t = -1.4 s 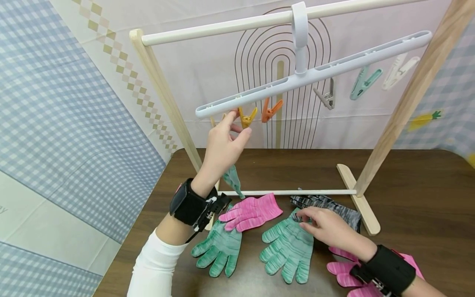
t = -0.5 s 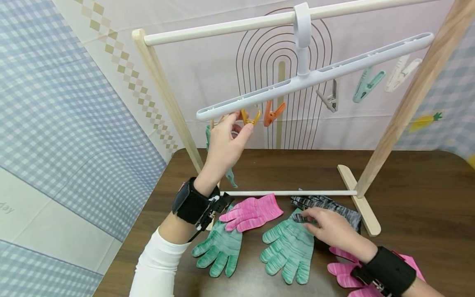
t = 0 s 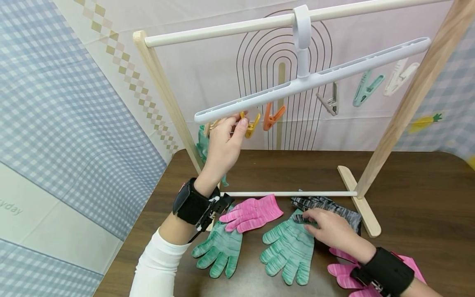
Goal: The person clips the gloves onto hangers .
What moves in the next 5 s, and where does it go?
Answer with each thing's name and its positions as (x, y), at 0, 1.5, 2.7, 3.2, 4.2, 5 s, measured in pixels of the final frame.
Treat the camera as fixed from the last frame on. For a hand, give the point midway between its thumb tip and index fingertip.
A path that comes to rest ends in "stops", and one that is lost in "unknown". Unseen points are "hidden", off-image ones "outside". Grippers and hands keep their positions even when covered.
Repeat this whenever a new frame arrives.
left hand: (248, 117) (253, 123) stops

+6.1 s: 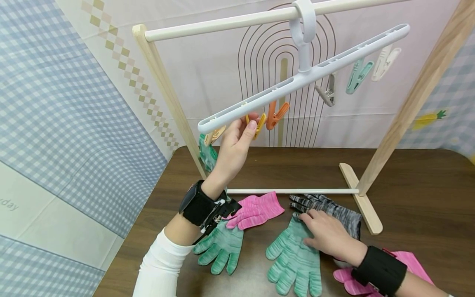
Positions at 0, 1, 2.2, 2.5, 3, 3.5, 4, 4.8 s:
green knit glove: (296, 257) (298, 266) (297, 266) (297, 266) (297, 266) (298, 266) (299, 259) (293, 234)
right hand: (303, 229) (299, 239) (306, 239) (307, 239) (305, 239) (304, 234) (302, 226) (299, 204)

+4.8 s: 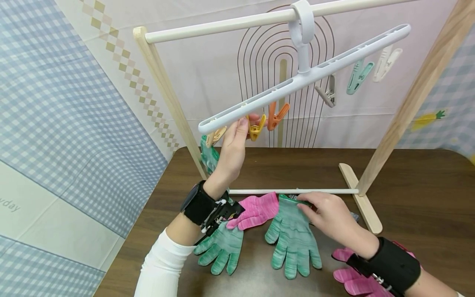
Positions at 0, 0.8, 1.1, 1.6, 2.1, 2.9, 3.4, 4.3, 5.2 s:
green knit glove: (294, 233) (291, 211) (291, 207) (292, 205) (287, 201) (282, 195) (279, 193) (275, 192) (270, 188)
left hand: (254, 118) (255, 119) (256, 119) (255, 117) (254, 118) (256, 119) (262, 120) stops
right hand: (299, 203) (302, 191) (301, 186) (299, 182) (296, 177) (290, 169) (288, 166) (284, 166) (280, 160)

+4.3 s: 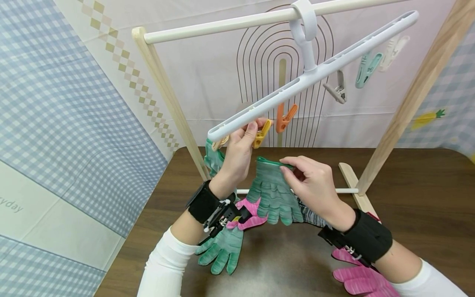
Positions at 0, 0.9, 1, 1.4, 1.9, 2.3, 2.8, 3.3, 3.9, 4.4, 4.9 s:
green knit glove: (275, 192) (269, 188) (268, 188) (266, 185) (266, 184) (263, 185) (260, 187) (260, 184) (259, 184) (256, 184) (254, 185)
right hand: (283, 166) (279, 160) (279, 160) (277, 156) (273, 151) (269, 147) (263, 144) (264, 147) (264, 149) stops

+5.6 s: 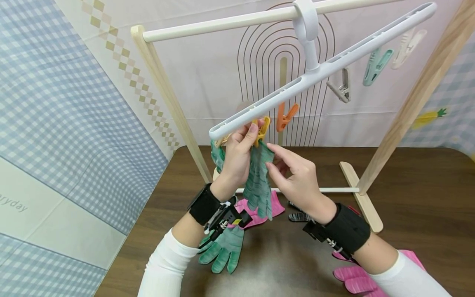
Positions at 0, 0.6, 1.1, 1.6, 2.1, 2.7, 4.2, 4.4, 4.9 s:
yellow clothes clip: (262, 131) (260, 130) (259, 129) (257, 128) (254, 127) (252, 120) stops
left hand: (260, 123) (260, 125) (257, 125) (254, 128) (250, 134) (247, 141) (245, 163) (245, 164) (247, 171)
right hand: (269, 155) (272, 161) (277, 165) (282, 167) (284, 169) (287, 172) (301, 180) (303, 181) (306, 183)

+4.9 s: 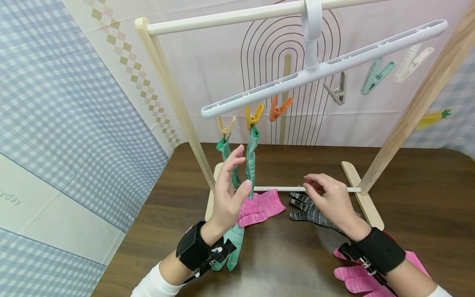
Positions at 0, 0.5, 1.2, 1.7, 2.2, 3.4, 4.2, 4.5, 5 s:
left hand: (248, 169) (260, 173) (281, 160) (287, 146) (287, 133) (283, 115) (282, 104) stops
right hand: (307, 182) (308, 184) (309, 185) (310, 186) (310, 188) (311, 190) (314, 192) (316, 195) (328, 200)

